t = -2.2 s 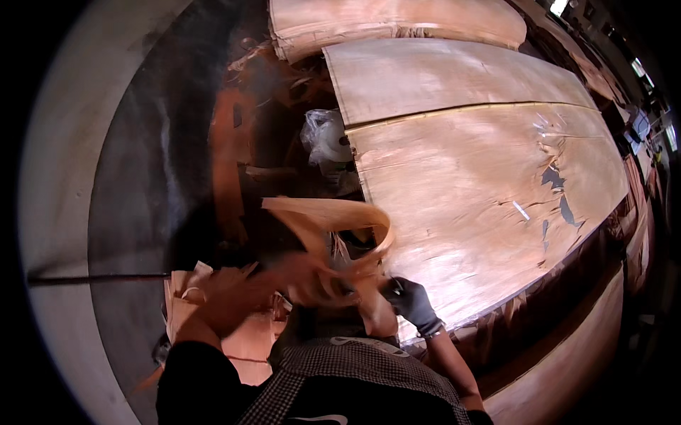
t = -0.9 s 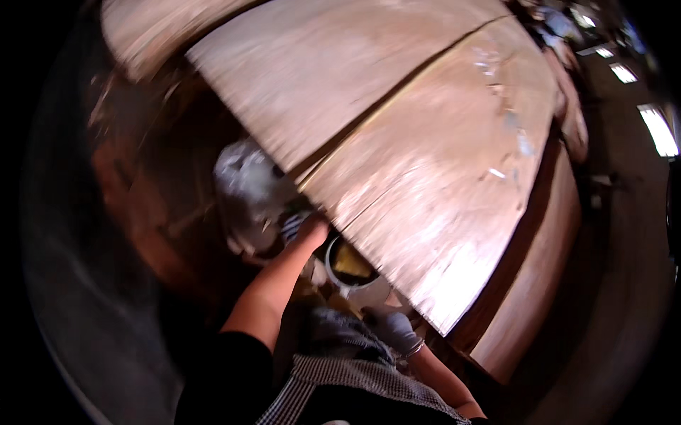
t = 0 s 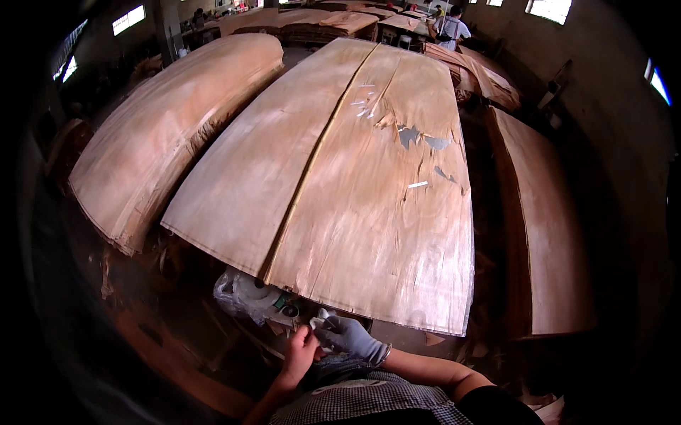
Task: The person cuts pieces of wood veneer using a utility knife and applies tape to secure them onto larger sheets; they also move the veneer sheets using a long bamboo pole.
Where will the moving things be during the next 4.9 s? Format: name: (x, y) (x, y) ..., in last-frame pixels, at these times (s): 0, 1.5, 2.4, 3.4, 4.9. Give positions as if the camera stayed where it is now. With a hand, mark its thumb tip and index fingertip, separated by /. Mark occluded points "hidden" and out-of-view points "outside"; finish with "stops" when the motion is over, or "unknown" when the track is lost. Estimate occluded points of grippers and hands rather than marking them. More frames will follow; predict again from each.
left hand: (315, 334)/(315, 334) (377, 283)/(379, 273) (365, 276)/(372, 287) (485, 321)/(490, 316) outside
right hand: (319, 334)/(318, 329) (363, 345)/(362, 331) (326, 353)/(328, 344) (440, 378)/(447, 371) outside

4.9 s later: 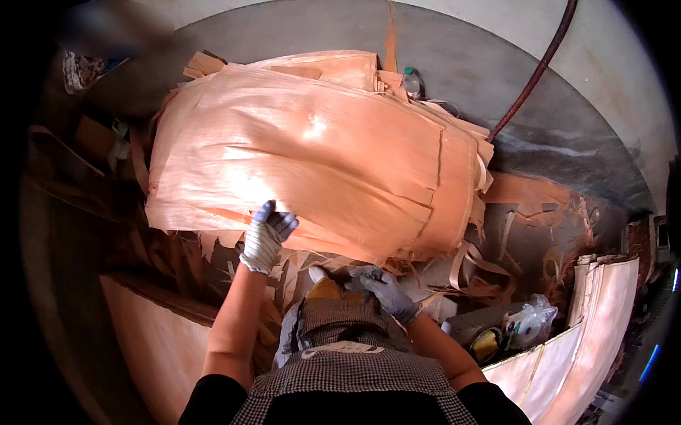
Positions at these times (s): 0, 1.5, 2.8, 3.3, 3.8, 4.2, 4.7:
pink veneer sheet: (303, 165) outside outside outside outside stops
left hand: (269, 204)/(278, 203) outside outside outside outside stops
right hand: (366, 275)/(359, 270) outside outside outside outside outside outside

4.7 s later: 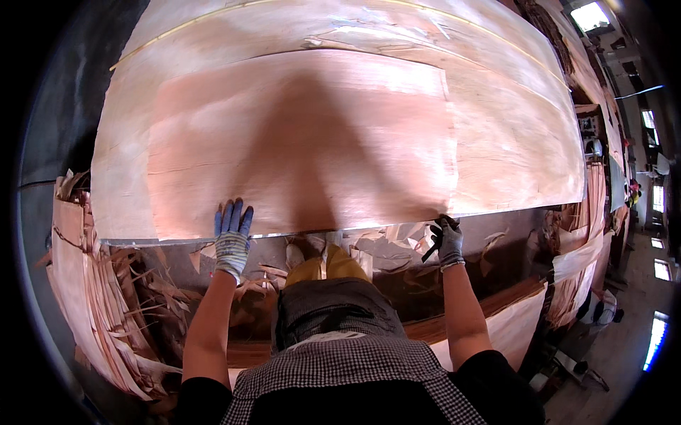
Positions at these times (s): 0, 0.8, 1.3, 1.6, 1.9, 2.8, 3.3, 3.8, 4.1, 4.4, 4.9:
dark utility knife: (432, 250) (343, 191) (250, 160) (183, 110) (185, 108) (335, 278) (209, 98) (298, 68) (296, 66) (447, 138) (391, 156)
pink veneer sheet: (303, 143) (284, 144) stops
left hand: (250, 236)/(250, 208) (291, 194)/(288, 171) (168, 121)/(166, 111) (170, 122)/(166, 106) (175, 119)/(171, 104) (205, 133)/(202, 122) (182, 111)/(167, 91) (176, 109)/(173, 94) (288, 85)/(288, 73) (274, 88)/(274, 75) (371, 139)/(364, 117)
right hand: (442, 218)/(442, 213) (344, 194)/(343, 192) (249, 168)/(252, 169) (185, 119)/(193, 113) (189, 117)/(194, 112) (342, 281)/(343, 277) (215, 101)/(216, 100) (287, 70)/(281, 63) (302, 67)/(297, 65) (447, 138)/(439, 124) (408, 156)/(407, 155)

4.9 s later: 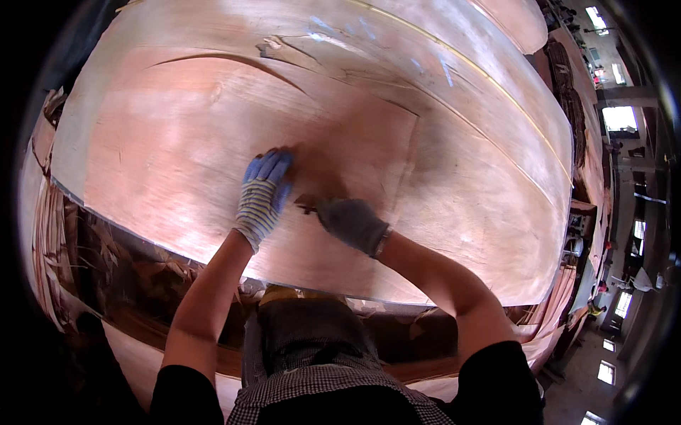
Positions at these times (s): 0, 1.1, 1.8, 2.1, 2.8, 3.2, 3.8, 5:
dark utility knife: (312, 208) (341, 250) (401, 221) (429, 125) (415, 111) (340, 113) (241, 203) (177, 237)
curved veneer offcut: (367, 122) (367, 122) (380, 168) (385, 130) (368, 115) (297, 51) (48, 273) hidden
left hand: (288, 184)/(289, 155) (314, 226)/(313, 198) (311, 232)/(309, 201) (318, 234)/(315, 203) (316, 236)/(311, 206) (287, 179)/(299, 150) unknown
right hand: (332, 215)/(333, 213) (345, 261)/(349, 252) (386, 230)/(390, 230) (425, 134)/(426, 123) (414, 114)/(418, 112) (314, 107)/(338, 114) (241, 202)/(245, 195) (180, 233)/(177, 222)

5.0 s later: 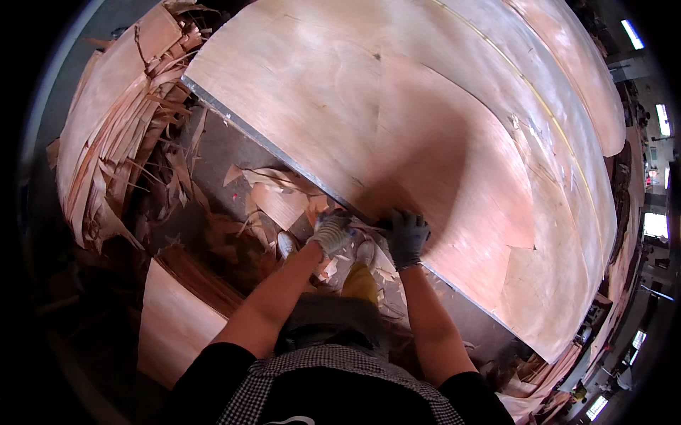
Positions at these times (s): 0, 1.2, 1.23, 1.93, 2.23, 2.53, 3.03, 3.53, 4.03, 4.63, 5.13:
dark utility knife: (383, 225) (251, 74) (250, 75) (245, 68) hidden hidden hidden hidden outside hidden hidden
left hand: (346, 223)/(337, 207) (187, 73)/(188, 73) (189, 72)/(191, 69) (281, 0)/(284, 3) outside outside outside outside outside outside outside
right hand: (388, 223)/(392, 212) (248, 73)/(252, 63) (247, 73)/(252, 63) (245, 67)/(249, 67) (251, 57)/(257, 56) (248, 13)/(253, 12) outside outside outside outside outside

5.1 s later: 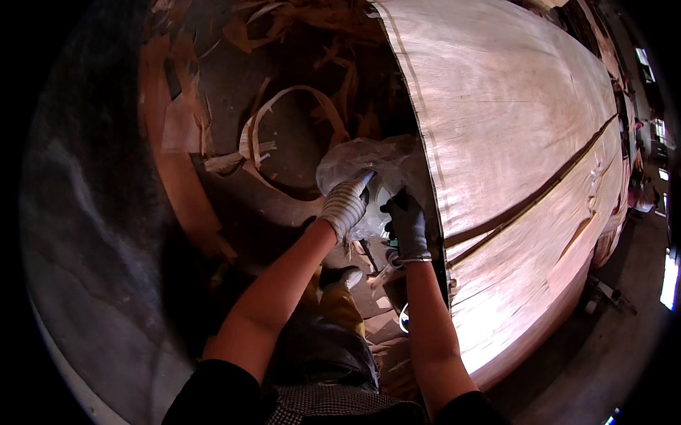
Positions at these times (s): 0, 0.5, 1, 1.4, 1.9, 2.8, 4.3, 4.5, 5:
dark utility knife: hidden (422, 245) (461, 350) (474, 392) (452, 389) (420, 382) hidden hidden (503, 401)
clear plastic bag: (360, 175) (359, 184) (379, 194) (370, 199) stops
white tape strip: hidden (389, 232) (406, 322) (464, 363) (413, 374) (416, 365) (409, 413) (447, 406) (502, 401)
left hand: (361, 188)/(373, 169) (347, 216)/(350, 209) (372, 181)/(369, 163) (411, 337)/(423, 317) (397, 383)/(391, 374) (392, 385)/(415, 364) (406, 354)/(408, 337) (453, 410)/(457, 399) (501, 404)/(499, 399)
right hand: (391, 200)/(389, 204) (397, 249)/(392, 259) (436, 375)/(422, 361) (447, 404)/(442, 400) (434, 415)/(432, 414) (422, 380)/(418, 373) outside (448, 411)/(449, 408) (504, 401)/(505, 394)

